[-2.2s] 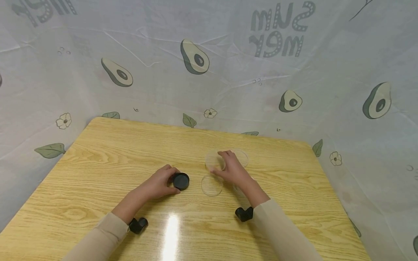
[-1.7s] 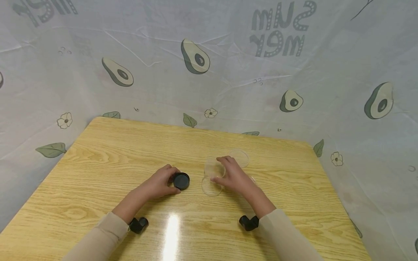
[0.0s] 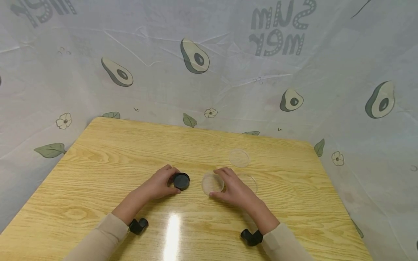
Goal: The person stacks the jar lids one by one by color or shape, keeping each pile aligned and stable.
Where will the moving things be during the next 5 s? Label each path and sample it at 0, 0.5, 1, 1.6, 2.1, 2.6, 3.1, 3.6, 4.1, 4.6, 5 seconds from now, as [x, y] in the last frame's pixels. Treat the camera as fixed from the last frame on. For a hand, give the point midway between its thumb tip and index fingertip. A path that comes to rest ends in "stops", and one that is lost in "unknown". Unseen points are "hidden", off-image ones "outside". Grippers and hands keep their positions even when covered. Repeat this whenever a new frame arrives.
right hand: [215, 182] [215, 183] [216, 183] [216, 181] [232, 174] [245, 179] [246, 183] [246, 183] [247, 183] [247, 186] [247, 188]

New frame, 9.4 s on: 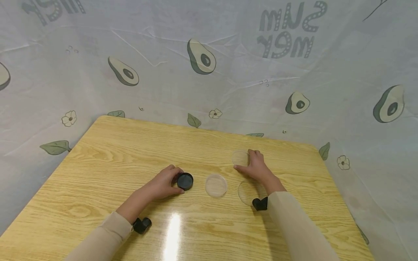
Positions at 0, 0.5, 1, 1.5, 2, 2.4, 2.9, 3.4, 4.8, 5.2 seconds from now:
large translucent plastic lid: [242, 159] [242, 159] [242, 159] [244, 159] [245, 163] [245, 167] [246, 170] [248, 174] [252, 186] [251, 189]
right hand: [246, 158] [246, 157] [247, 157] [249, 158] [249, 162] [249, 166] [250, 169] [252, 172] [256, 183] [256, 187]

